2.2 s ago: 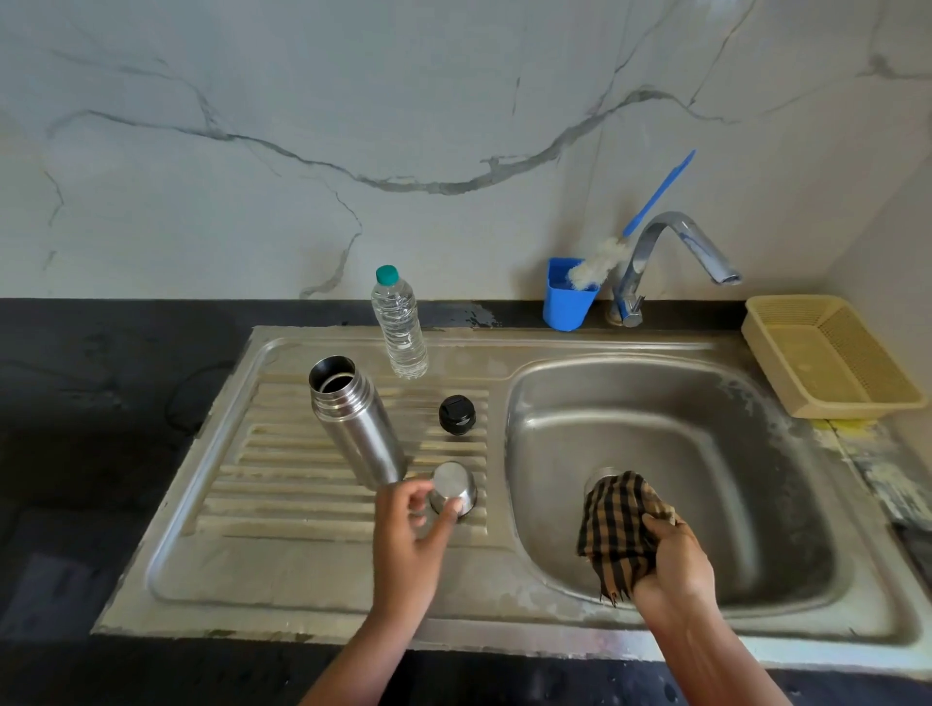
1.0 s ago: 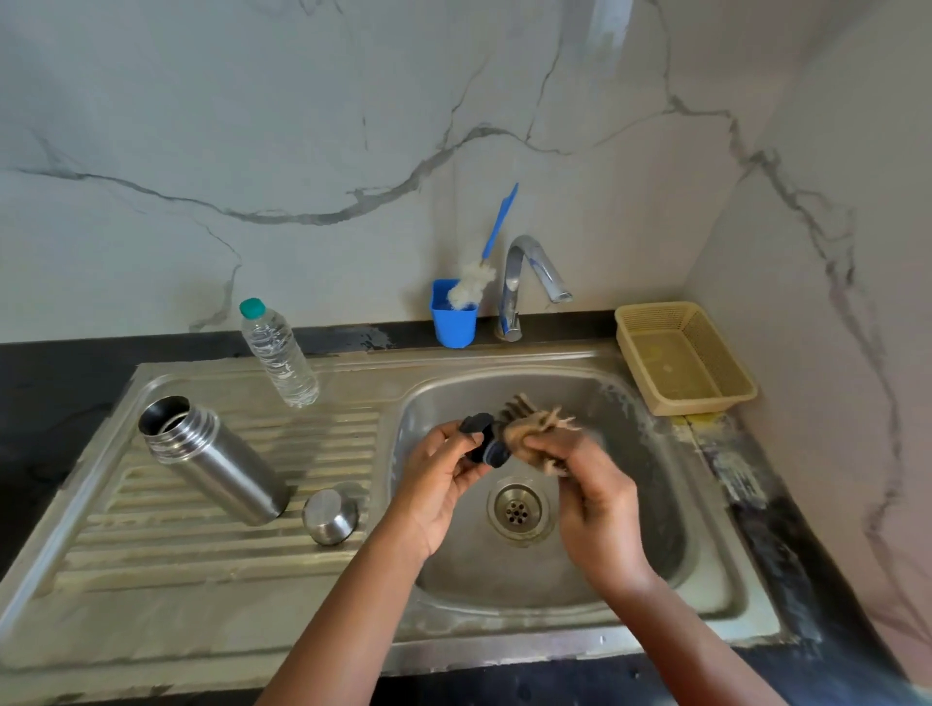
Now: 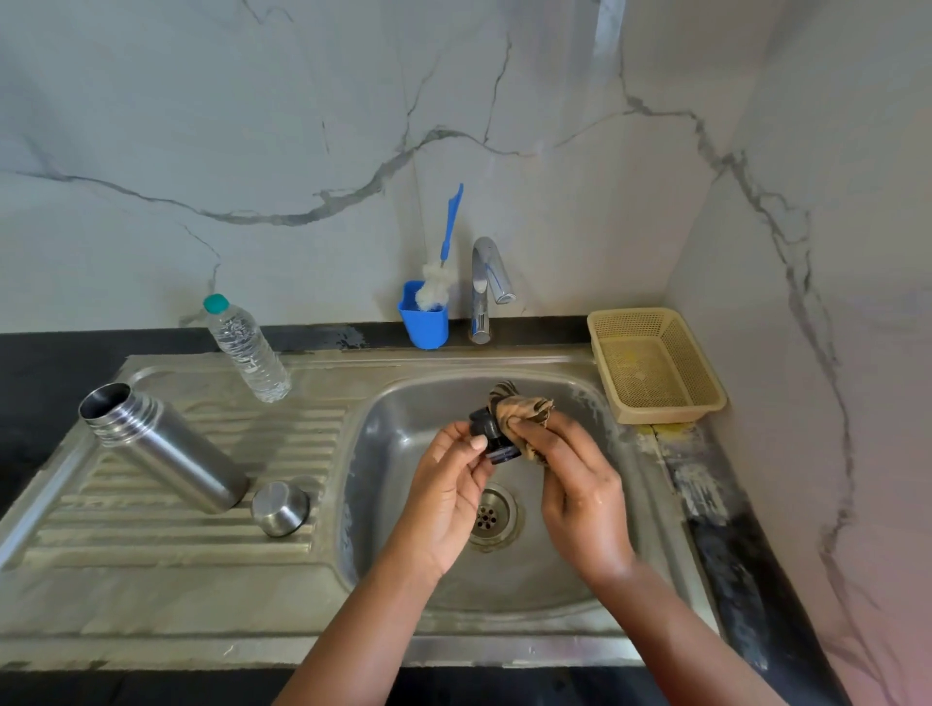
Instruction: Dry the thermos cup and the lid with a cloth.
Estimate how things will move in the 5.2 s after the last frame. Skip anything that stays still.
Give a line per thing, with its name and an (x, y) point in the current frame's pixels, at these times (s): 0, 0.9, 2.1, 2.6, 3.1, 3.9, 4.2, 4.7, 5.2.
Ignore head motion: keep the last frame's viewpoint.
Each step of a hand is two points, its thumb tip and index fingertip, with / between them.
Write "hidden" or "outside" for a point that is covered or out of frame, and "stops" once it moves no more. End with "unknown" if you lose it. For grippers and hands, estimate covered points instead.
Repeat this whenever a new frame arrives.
black thermos stopper lid: (494, 434) hidden (487, 433) (504, 448) (505, 454) (506, 441) (496, 445) (488, 446) (484, 450)
brown and black checked cloth: (521, 415) (515, 420) (530, 432) (521, 421) (537, 431) (558, 472) (534, 436) (531, 426) (529, 437)
left hand: (497, 442)/(487, 424) (488, 417)/(511, 417) (480, 426)/(486, 419) (518, 481)/(495, 408) (523, 482)/(495, 413) (533, 468)/(509, 420) (528, 478)/(502, 398) (521, 474)/(499, 414) (499, 475)/(497, 424)
right hand: (556, 453)/(520, 419) (546, 458)/(509, 432) (563, 475)/(525, 416) (566, 449)/(517, 419) (572, 472)/(526, 427) (571, 493)/(548, 439) (575, 473)/(528, 451) (550, 457)/(513, 447) (535, 476)/(513, 474)

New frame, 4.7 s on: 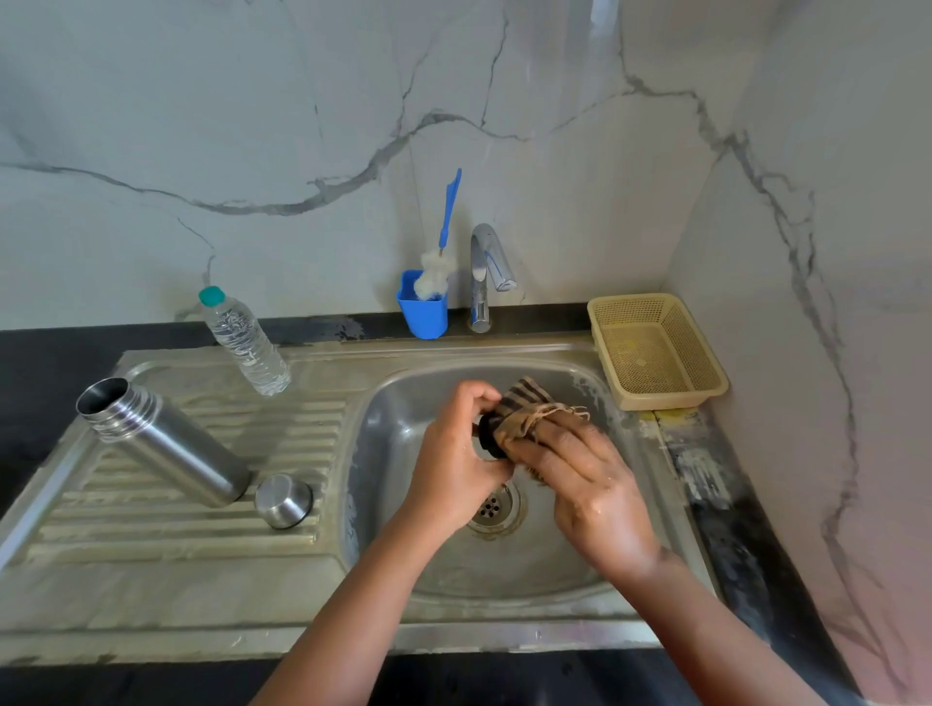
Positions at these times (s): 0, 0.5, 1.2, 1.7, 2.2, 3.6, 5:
black thermos stopper lid: (491, 434) (487, 438) (503, 442) (508, 440) (506, 444) (498, 437) (513, 423)
brown and black checked cloth: (533, 412) (531, 424) (533, 416) (557, 457) (534, 510) (542, 434) (542, 496)
left hand: (524, 461)/(500, 401) (501, 463)/(499, 411) (500, 468)/(502, 409) (515, 467)/(495, 409) (479, 477)/(496, 416) (520, 454)/(505, 431) (532, 444)/(493, 408)
right hand: (553, 443)/(515, 433) (538, 463)/(516, 461) (560, 436)/(520, 423) (584, 450)/(537, 412) (552, 505)/(531, 491) (566, 467)/(533, 412) (551, 480)/(531, 442)

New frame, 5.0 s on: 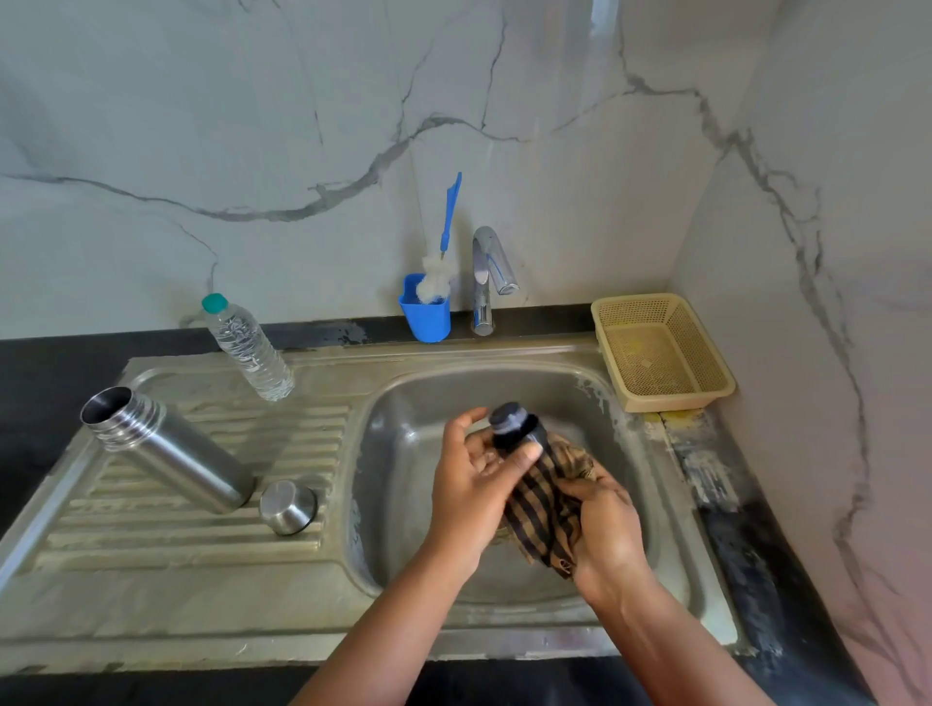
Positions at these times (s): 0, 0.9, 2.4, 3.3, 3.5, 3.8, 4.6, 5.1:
black thermos stopper lid: (517, 429) (515, 440) (425, 484) (302, 449) (281, 442) stops
brown and black checked cloth: (548, 502) (558, 439) (508, 509) (476, 540) (476, 541) (485, 555) (434, 440) (443, 441)
left hand: (537, 451)/(497, 414) (531, 468)/(494, 425) (439, 507)/(435, 468) (315, 440)/(302, 406) (330, 500)/(321, 460) (296, 507)/(318, 463) (402, 459)/(411, 451) (415, 461)/(435, 445)
right hand: (556, 486)/(535, 448) (582, 466)/(543, 435) (540, 552)/(492, 494) (506, 560)/(456, 516) (504, 557)/(457, 516) (512, 560)/(465, 517) (415, 473)/(394, 445) (453, 479)/(421, 448)

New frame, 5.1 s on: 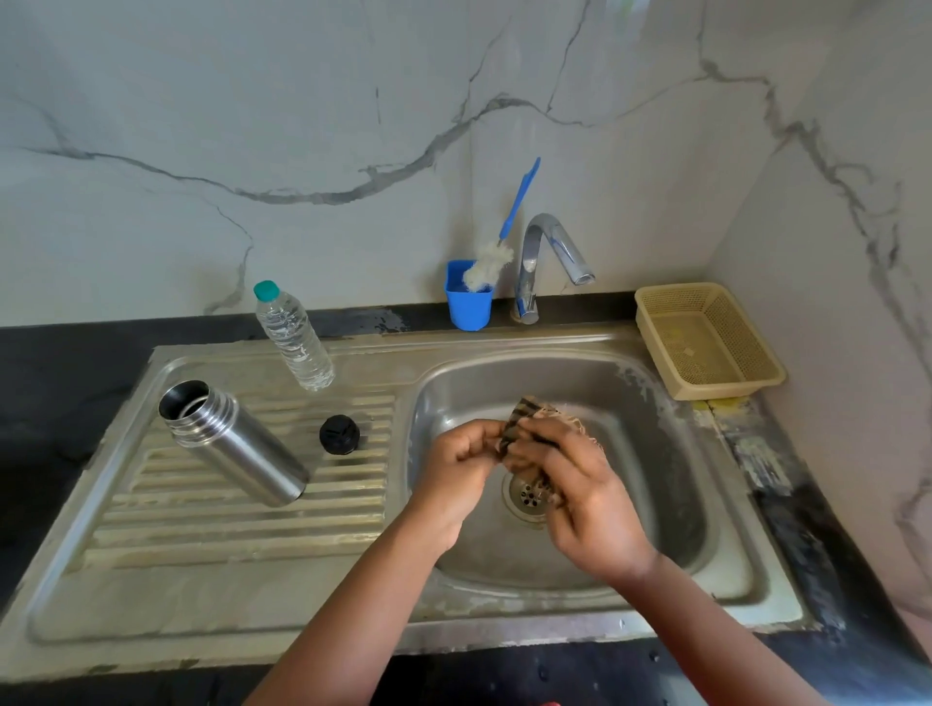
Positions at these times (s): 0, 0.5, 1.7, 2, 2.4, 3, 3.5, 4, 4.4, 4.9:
steel thermos cup: hidden hidden (535, 429) (523, 439) (553, 439) (553, 452) (565, 444) (557, 448) (564, 447) (542, 464)
brown and black checked cloth: (536, 434) (546, 448) (552, 474) (548, 419) (570, 478) (591, 450) (584, 475) (555, 499) (578, 508) (577, 499)
left hand: (499, 453)/(521, 438) (505, 450)/(525, 441) (504, 431)/(525, 421) (513, 432)/(538, 437) (521, 439)/(545, 438) (539, 442)/(562, 457) (533, 439)/(560, 440) (536, 451)/(549, 433) (547, 476)/(569, 469) (532, 471)/(549, 481)
right hand: (548, 471)/(514, 442) (525, 479)/(519, 440) (543, 441)/(569, 409) (530, 466)/(530, 439) (535, 465)/(581, 413) (556, 451)/(577, 423) (538, 479)/(591, 418) (583, 429)/(564, 425) (594, 445)/(579, 435) (585, 475)/(593, 454)

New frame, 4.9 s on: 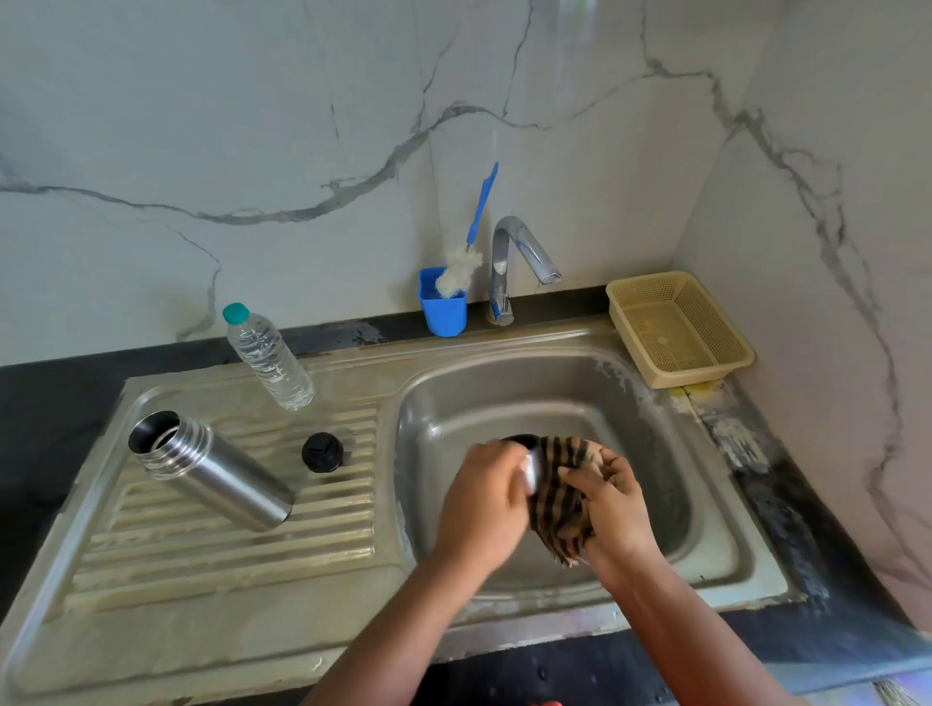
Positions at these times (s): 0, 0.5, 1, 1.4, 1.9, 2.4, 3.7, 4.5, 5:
steel thermos cup: (524, 463) (506, 470) (486, 444) (509, 471) (491, 479) (497, 452) (486, 476) (482, 479) (467, 469)
brown and black checked cloth: (562, 495) (577, 428) (522, 489) (550, 465) (537, 502) (531, 480) (518, 484) (523, 497) (521, 467)
left hand: (515, 471)/(533, 479) (537, 500)/(489, 418) (505, 461)/(484, 421) (493, 433)/(516, 463) (501, 447)/(498, 464) (484, 418)/(494, 457) (502, 442)/(508, 457) (484, 445)/(500, 441) (469, 431)/(478, 463)
right hand: (568, 470)/(574, 449) (576, 436)/(591, 413) (494, 518)/(485, 461) (533, 473)/(512, 469) (510, 503)/(502, 495) (518, 489)/(510, 474) (511, 503)/(504, 498) (508, 501)/(500, 488) (545, 469)/(520, 463)

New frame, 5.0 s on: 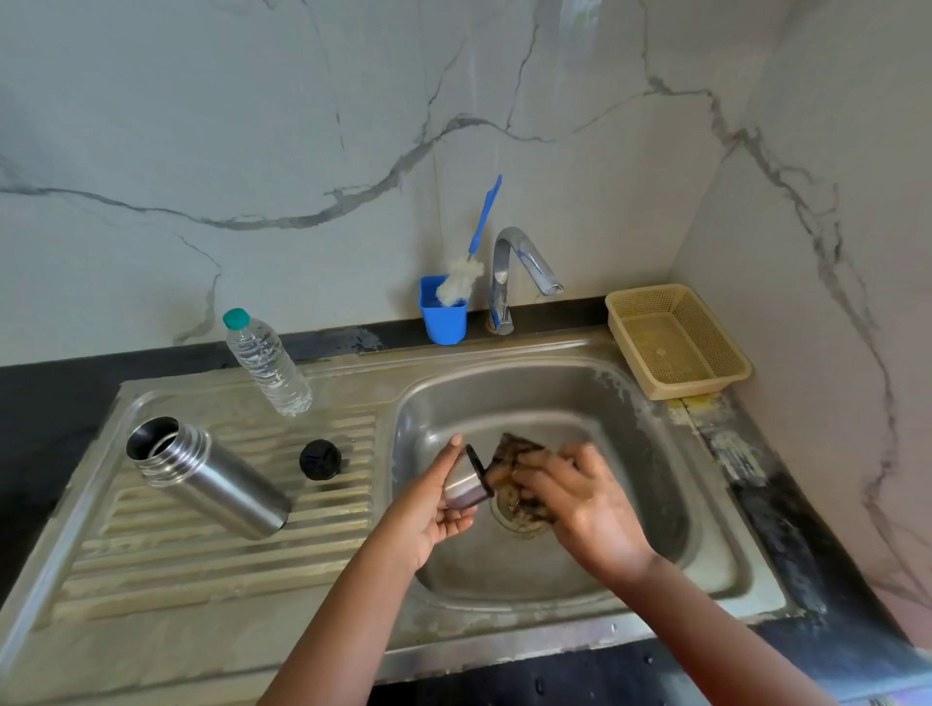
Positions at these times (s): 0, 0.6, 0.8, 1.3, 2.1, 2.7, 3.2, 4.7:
steel thermos cup: (466, 479) (515, 465) (532, 460) (577, 447) (351, 504) (310, 515) (305, 527) (341, 509)
brown and black checked cloth: (520, 477) (497, 471) (522, 455) (568, 485) (538, 481) (514, 525) (507, 524) (567, 461)
left hand: (468, 441)/(476, 473) (484, 467)/(506, 465) (512, 462)/(534, 453) (558, 483)/(572, 472) (378, 527)/(339, 487) (350, 514)/(309, 503) (346, 536)/(284, 514) (544, 424)/(539, 425)
right hand: (544, 480)/(519, 474) (514, 520)/(486, 469) (508, 478)/(519, 423) (609, 440)/(549, 441) (535, 482)/(527, 464) (511, 516)/(500, 494) (513, 517)/(501, 500) (582, 456)/(598, 455)

